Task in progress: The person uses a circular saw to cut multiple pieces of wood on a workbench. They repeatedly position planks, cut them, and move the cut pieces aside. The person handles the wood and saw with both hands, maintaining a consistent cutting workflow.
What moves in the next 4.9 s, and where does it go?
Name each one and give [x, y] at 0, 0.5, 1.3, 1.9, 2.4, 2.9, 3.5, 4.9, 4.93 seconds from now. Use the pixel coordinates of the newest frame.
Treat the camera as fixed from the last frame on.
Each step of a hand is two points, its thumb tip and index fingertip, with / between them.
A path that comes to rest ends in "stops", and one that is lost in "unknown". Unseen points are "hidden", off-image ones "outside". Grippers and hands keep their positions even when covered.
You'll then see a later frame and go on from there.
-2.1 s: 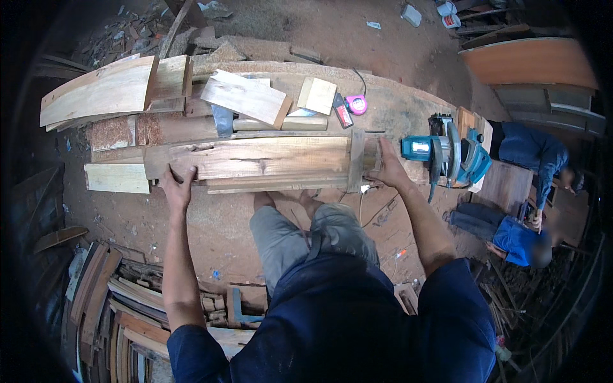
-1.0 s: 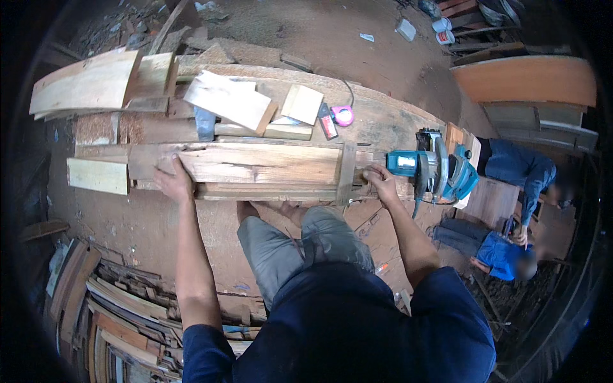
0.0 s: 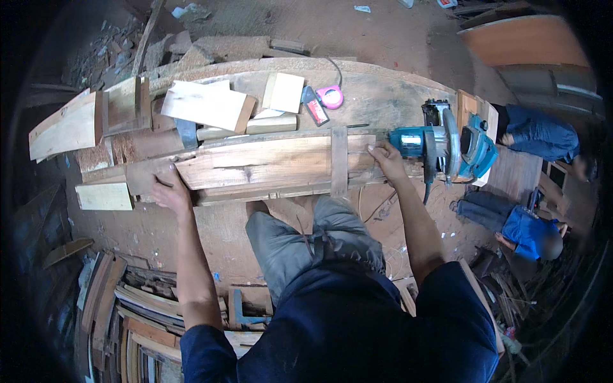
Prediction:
long wooden plank with dark cracks: [272, 162] [283, 160] [288, 159] [290, 156] [287, 157] [293, 154] [291, 154] [286, 161] [286, 161]
teal circular saw: [430, 145] [430, 145] [430, 145] [429, 141] [431, 201] [381, 212] [384, 212] [385, 187] [384, 187]
left hand: [179, 164]/[154, 173] [292, 181]/[287, 139] [292, 182]/[287, 140] [303, 180]/[301, 134] [306, 177]/[310, 131] [306, 174]/[309, 130] [304, 173]/[307, 130] [303, 177]/[312, 132] [303, 176]/[312, 132]
right hand: [374, 148]/[375, 146] [400, 166]/[409, 155] [355, 153]/[350, 148] [412, 155]/[424, 143] [443, 222]/[442, 209] [392, 236]/[390, 224] [391, 234]/[392, 226] [397, 211]/[397, 202] [398, 211]/[397, 202]

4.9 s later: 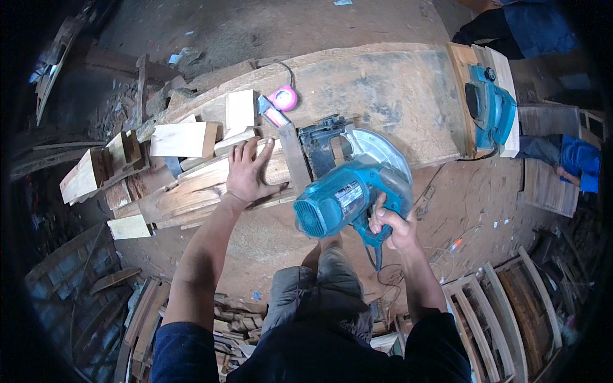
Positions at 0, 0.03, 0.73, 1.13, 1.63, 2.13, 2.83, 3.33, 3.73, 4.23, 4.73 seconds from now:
teal circular saw: [354, 184] [354, 184] [352, 163] [349, 154] [341, 137] [426, 113] [421, 115] stops
left hand: [279, 188]/[272, 140] [280, 187]/[273, 140] [284, 189]/[273, 141] [285, 188]/[274, 141] [284, 190]/[273, 145] [262, 195]/[241, 155] [247, 201]/[233, 158] [246, 203]/[235, 160] [222, 196]/[191, 176] [160, 205]/[163, 211] [159, 202]/[163, 207]
right hand: [378, 212]/[379, 200] [378, 211]/[379, 199] [380, 185]/[378, 178] [380, 173]/[374, 161] [376, 153]/[370, 142] [415, 138]/[424, 121] [335, 157]/[340, 152] [324, 166]/[328, 158] [331, 156]/[332, 151] [332, 153]/[334, 149] [334, 151]/[332, 146]

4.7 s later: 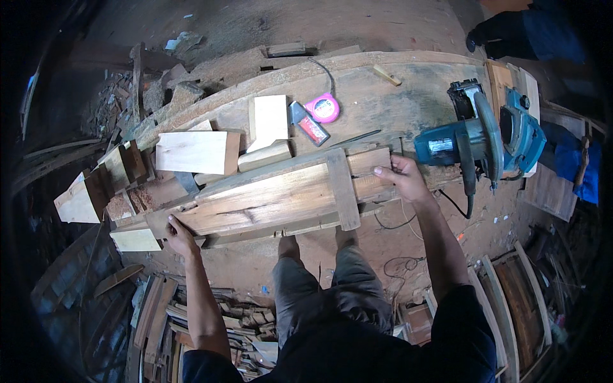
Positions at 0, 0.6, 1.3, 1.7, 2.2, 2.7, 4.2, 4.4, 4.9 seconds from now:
long wooden plank with dark cracks: [283, 196] [297, 193] [293, 189] [299, 189] [296, 193] [293, 191] [291, 185] [293, 187] [273, 187]
teal circular saw: [464, 140] [464, 140] [464, 140] [464, 140] [464, 137] [470, 221] [403, 236] [405, 238] [409, 242]
left hand: [170, 216]/[174, 218] [243, 211]/[204, 190] [299, 215]/[281, 172] [303, 214]/[283, 171] [325, 208]/[310, 161] [324, 203]/[311, 158] [298, 160]/[284, 147] [303, 160]/[290, 152] [290, 155]/[273, 146]
right hand: [376, 170]/[372, 162] [370, 190]/[392, 149] [369, 197]/[362, 146] [373, 197]/[381, 150] [448, 164]/[462, 146] [477, 250]/[478, 232] [415, 263]/[415, 246] [415, 264]/[415, 247] [405, 261]/[406, 247]

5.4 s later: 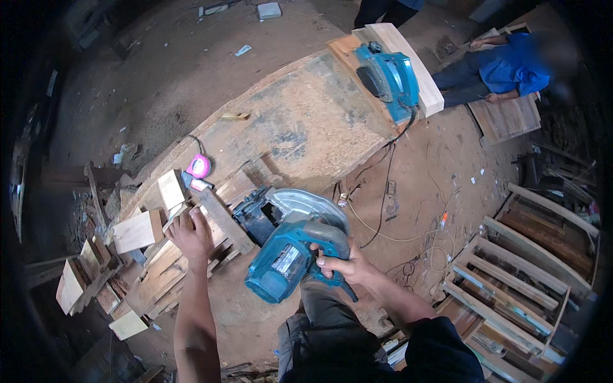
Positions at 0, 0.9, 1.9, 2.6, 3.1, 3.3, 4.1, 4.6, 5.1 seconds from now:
teal circular saw: [292, 241] [291, 238] [278, 225] [266, 209] [260, 201] [256, 196] [242, 179] [319, 125] [313, 128]
left hand: [195, 212]/[190, 213] [199, 213]/[192, 212] [202, 216]/[195, 215] [204, 216]/[197, 216] [205, 216]/[197, 215] [205, 216]/[196, 217] [206, 218]/[197, 218] [208, 198]/[195, 193] [247, 187]/[243, 182]
right hand: [318, 262]/[312, 248] [320, 261]/[320, 248] [311, 248]/[309, 234] [300, 234]/[298, 219] [295, 224]/[293, 212] [291, 219]/[285, 204] [273, 194]/[266, 179] [324, 159]/[327, 143] [303, 172]/[310, 145]

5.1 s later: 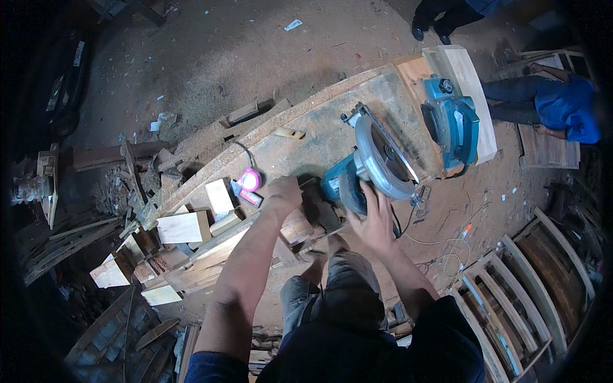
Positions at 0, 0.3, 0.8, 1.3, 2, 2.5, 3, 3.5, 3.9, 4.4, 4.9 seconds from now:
long wooden plank with dark cracks: [243, 245] [243, 245] [249, 240] [243, 246] [245, 241] [239, 251] [213, 264] [153, 288] [245, 245] [230, 265] [251, 240]
left hand: [294, 196]/[290, 188] [308, 204]/[295, 176] [258, 170]/[246, 158] [256, 263]/[230, 234] [229, 271]/[199, 247] [221, 279]/[193, 251] [182, 293]/[161, 276] [133, 307]/[115, 317] [199, 291]/[208, 283] [159, 294]/[169, 291] [178, 272]/[182, 270]
right hand: [351, 207]/[362, 184] [321, 237]/[318, 227] [317, 220]/[318, 213] [279, 241]/[301, 213] [282, 238]/[311, 210] [287, 235]/[307, 208] [272, 237]/[287, 219] [167, 306]/[161, 288] [239, 270]/[244, 248] [227, 280]/[229, 275] [286, 241]/[293, 232]

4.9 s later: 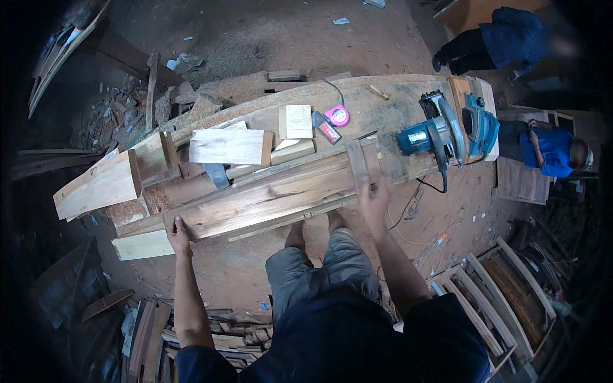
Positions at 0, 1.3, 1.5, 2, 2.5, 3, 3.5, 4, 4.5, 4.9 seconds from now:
long wooden plank with dark cracks: [273, 196] [313, 183] [295, 190] [291, 197] [296, 194] [293, 194] [310, 192] [311, 190] [322, 185] [318, 187]
left hand: [179, 217]/[183, 216] [240, 227]/[239, 229] [224, 233]/[226, 234] [202, 222]/[195, 220] [208, 221]/[199, 222] [213, 214]/[208, 217] [217, 213]/[220, 218] [236, 202]/[234, 202] [302, 216]/[286, 175] [290, 217]/[269, 177]
right hand: [363, 180]/[368, 174] [352, 172]/[367, 159] [333, 183]/[349, 169] [373, 165]/[386, 155] [381, 159]/[383, 152] [362, 196]/[361, 151] [361, 209]/[361, 164] [378, 201]/[361, 159] [358, 199]/[340, 151] [347, 200]/[335, 154]

